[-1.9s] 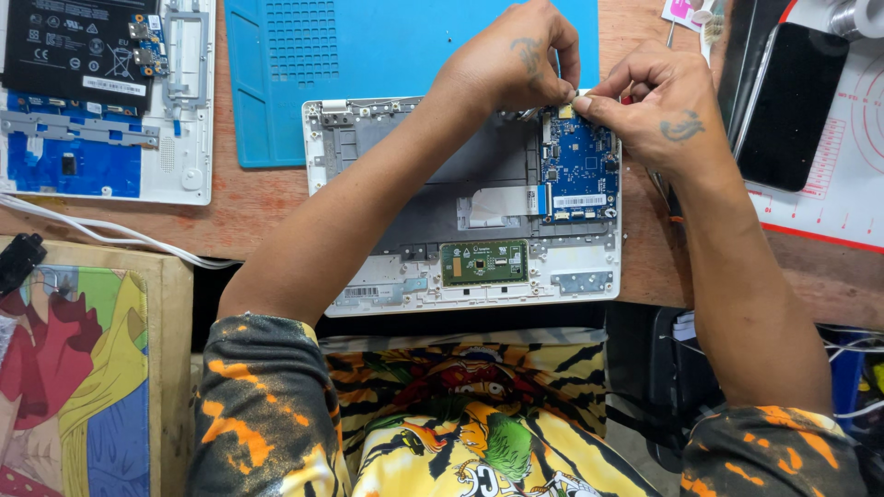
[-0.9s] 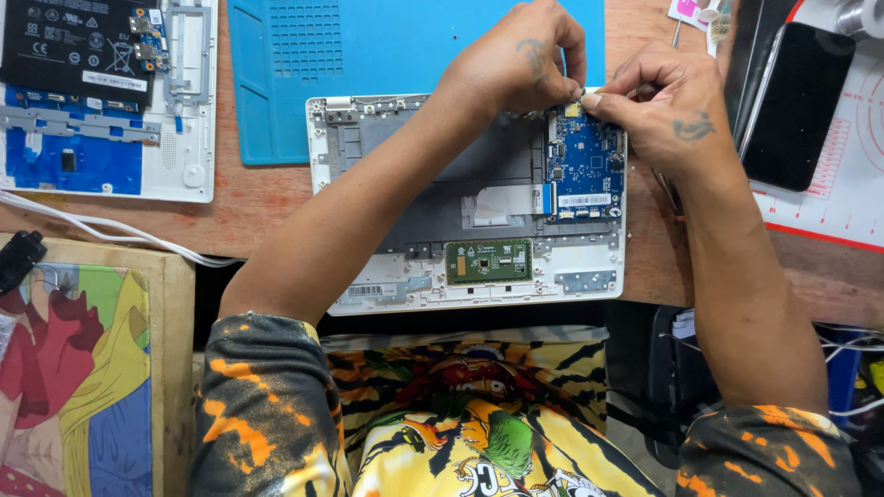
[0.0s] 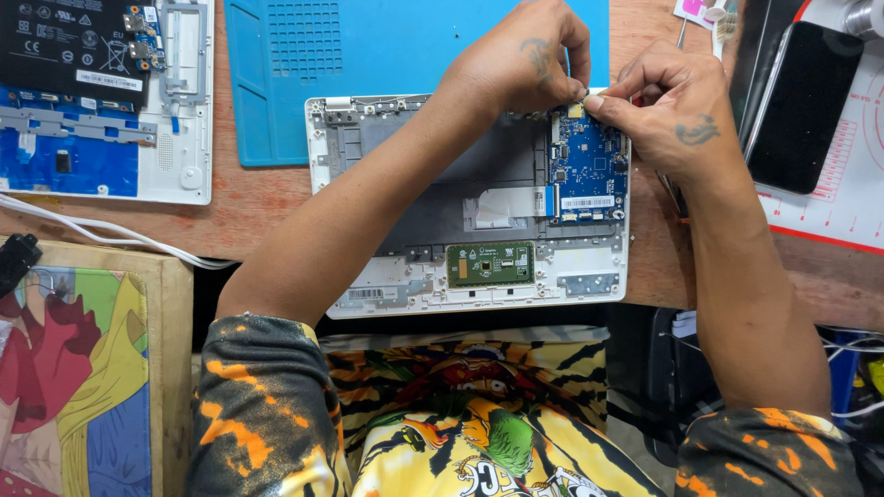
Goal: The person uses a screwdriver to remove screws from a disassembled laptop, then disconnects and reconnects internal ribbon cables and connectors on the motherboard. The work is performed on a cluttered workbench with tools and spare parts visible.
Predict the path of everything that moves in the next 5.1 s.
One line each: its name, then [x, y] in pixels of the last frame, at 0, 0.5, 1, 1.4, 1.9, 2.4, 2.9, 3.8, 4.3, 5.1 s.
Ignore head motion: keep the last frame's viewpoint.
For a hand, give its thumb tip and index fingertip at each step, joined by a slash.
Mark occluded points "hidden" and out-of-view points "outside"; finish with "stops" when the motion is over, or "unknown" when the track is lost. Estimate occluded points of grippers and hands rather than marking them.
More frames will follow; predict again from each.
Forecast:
thin white antenna wire: hidden hidden hidden hidden hidden [541, 72] [500, 68] [519, 30] [421, 86] [402, 91]
black display cable with connector: [536, 113] [540, 114] [549, 104] [552, 113] [587, 87] [586, 74] [554, 62] stops
left hand: [581, 94]/[573, 85] [576, 94]/[575, 81] [569, 82]/[571, 73] [577, 94]/[563, 81] [570, 70]/[558, 59] [576, 44]/[572, 16] [428, 28]/[419, 24] [411, 64]/[407, 55] [338, 17]/[339, 9] [347, 67]/[342, 65]
right hand: [591, 102]/[610, 101] [591, 102]/[607, 103] [592, 102]/[608, 101] [595, 97]/[613, 95] [626, 52]/[634, 62] [622, 62]/[631, 64] [622, 60]/[632, 64] [600, 82]/[629, 35] [482, 92]/[488, 77] [449, 111]/[446, 99]

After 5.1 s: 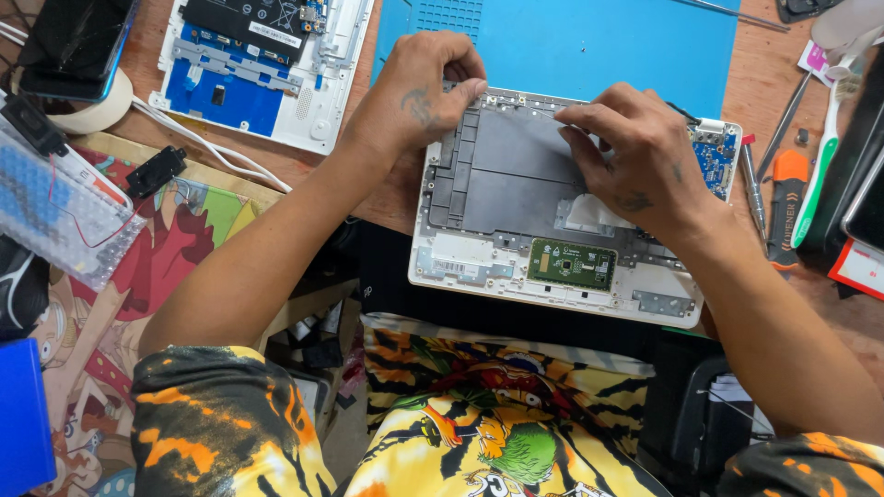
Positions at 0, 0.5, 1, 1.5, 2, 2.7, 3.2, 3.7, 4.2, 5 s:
thin white antenna wire: [525, 109] [521, 107] [517, 105] [518, 99] [512, 98] [514, 114] [520, 102] [524, 101] [546, 114] [565, 117]
left hand: [483, 82]/[478, 81] [492, 87]/[477, 83] [493, 88]/[476, 84] [497, 91]/[478, 84] [488, 95]/[477, 86] [497, 95]/[474, 84] [506, 97]/[477, 85] [507, 98]/[476, 83] [521, 98]/[478, 85] [548, 108]/[532, 109]
right hand: [563, 132]/[563, 121] [553, 125]/[550, 115] [540, 113]/[551, 114] [536, 108]/[552, 110] [540, 100]/[547, 102] [523, 130]/[530, 125] [540, 105]/[550, 108] [541, 107]/[549, 107] [573, 121]/[570, 109] [591, 118]/[590, 113]

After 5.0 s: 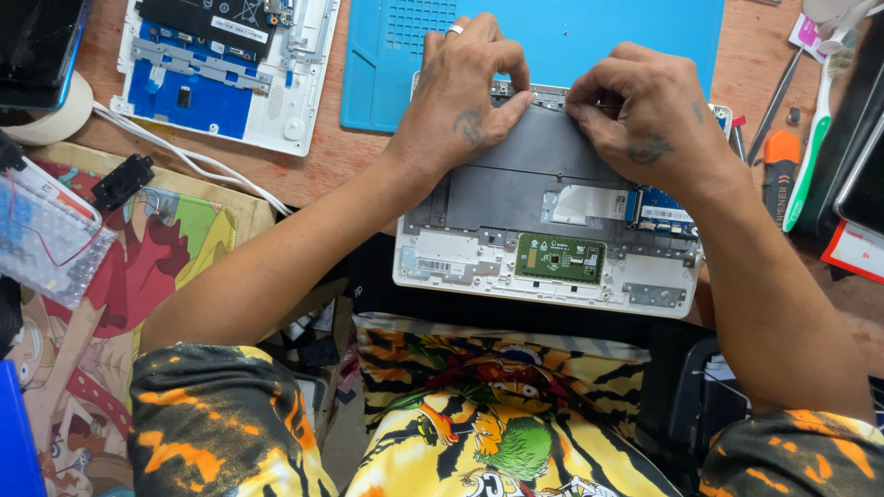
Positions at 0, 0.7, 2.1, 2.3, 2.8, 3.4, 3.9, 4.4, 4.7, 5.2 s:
thin white antenna wire: [550, 105] [548, 105] [553, 100] [558, 101] [561, 104] [549, 101] [567, 109] [583, 109] [589, 111] [591, 109]
left hand: [532, 97]/[515, 98] [533, 91]/[510, 89] [543, 90]/[509, 84] [554, 91]/[526, 72] [548, 97]/[541, 78] [524, 81]/[527, 71] [543, 98]/[537, 96] [563, 100]/[545, 94] [571, 106]/[545, 99] [580, 104]/[548, 95]
right hand: [577, 105]/[576, 99] [571, 113]/[569, 103] [575, 96]/[575, 89] [577, 100]/[575, 89] [575, 101]/[577, 88] [579, 102]/[580, 92] [595, 103]/[596, 96] [619, 107]/[614, 107] [616, 109]/[613, 112] [613, 118]/[609, 120]

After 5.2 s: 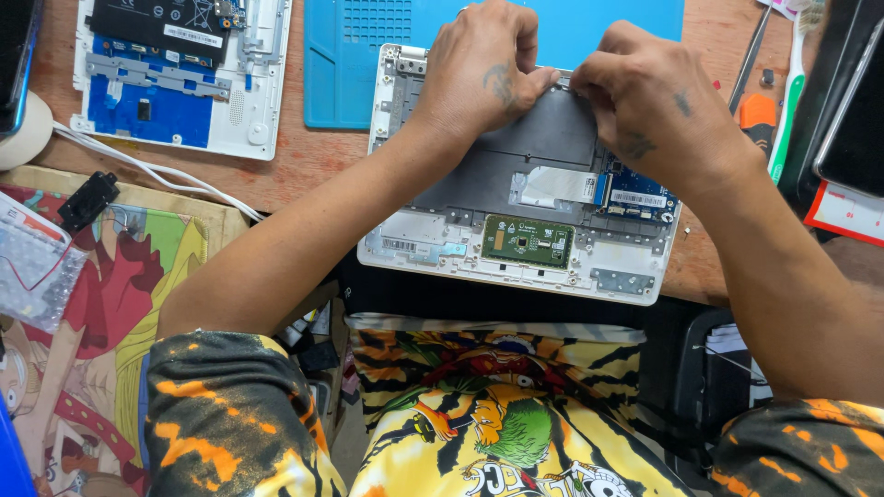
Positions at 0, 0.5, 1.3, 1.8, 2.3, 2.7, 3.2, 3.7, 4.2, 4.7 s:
thin white antenna wire: [564, 80] [567, 85] [571, 90] [575, 88] [579, 91] [587, 90] [594, 92] [610, 92] [620, 95] [620, 93]
left hand: [552, 76]/[518, 70] [559, 80]/[515, 76] [556, 90]/[520, 82] [559, 87]/[530, 77] [561, 87]/[525, 80] [567, 83]/[531, 82] [565, 89]/[535, 83] [593, 89]/[580, 75] [596, 90]/[575, 77] [601, 97]/[569, 84]
right hand: [587, 88]/[582, 90] [597, 91]/[575, 90] [601, 90]/[587, 87] [608, 84]/[598, 84] [608, 93]/[601, 90] [615, 97]/[603, 96] [633, 94]/[625, 91] [644, 91]/[640, 85] [670, 85]/[658, 84] [657, 92]/[650, 84]

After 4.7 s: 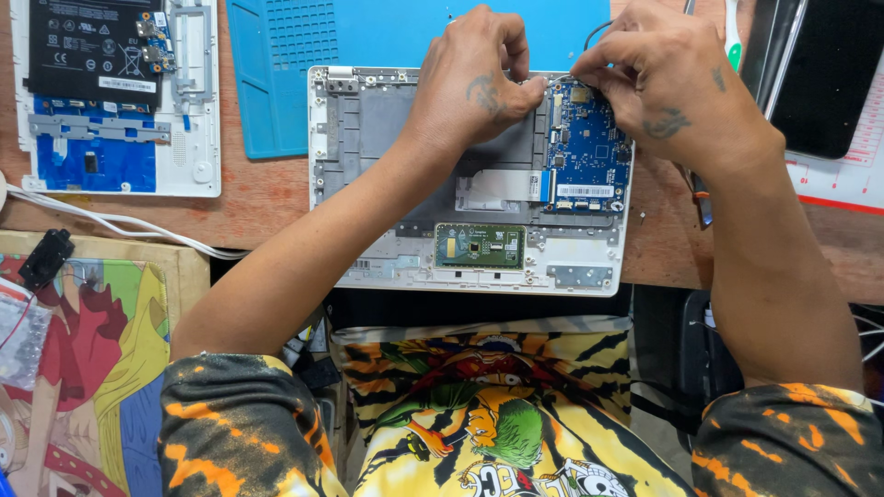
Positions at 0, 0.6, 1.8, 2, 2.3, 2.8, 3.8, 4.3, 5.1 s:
thin white antenna wire: [558, 79] [562, 83] [565, 78] [566, 80] [567, 78] [572, 78] [585, 79] [585, 86] [588, 92]
black display cable with connector: [594, 33] [594, 33] [594, 33] [594, 33] [594, 33] [577, 49] [571, 66] [575, 63] [592, 38]
left hand: [542, 84]/[508, 75] [542, 82]/[517, 68] [543, 84]/[525, 77] [545, 81]/[520, 78] [550, 82]/[521, 77] [549, 86]/[546, 79] [551, 93]/[558, 86] [557, 94]/[562, 81] [586, 79]/[572, 62]
right hand: [593, 74]/[584, 67] [602, 96]/[598, 82] [608, 76]/[595, 71] [607, 82]/[594, 76] [608, 86]/[593, 83] [613, 85]/[602, 65] [602, 81]/[607, 68] [607, 87]/[609, 87] [598, 93]/[610, 93]

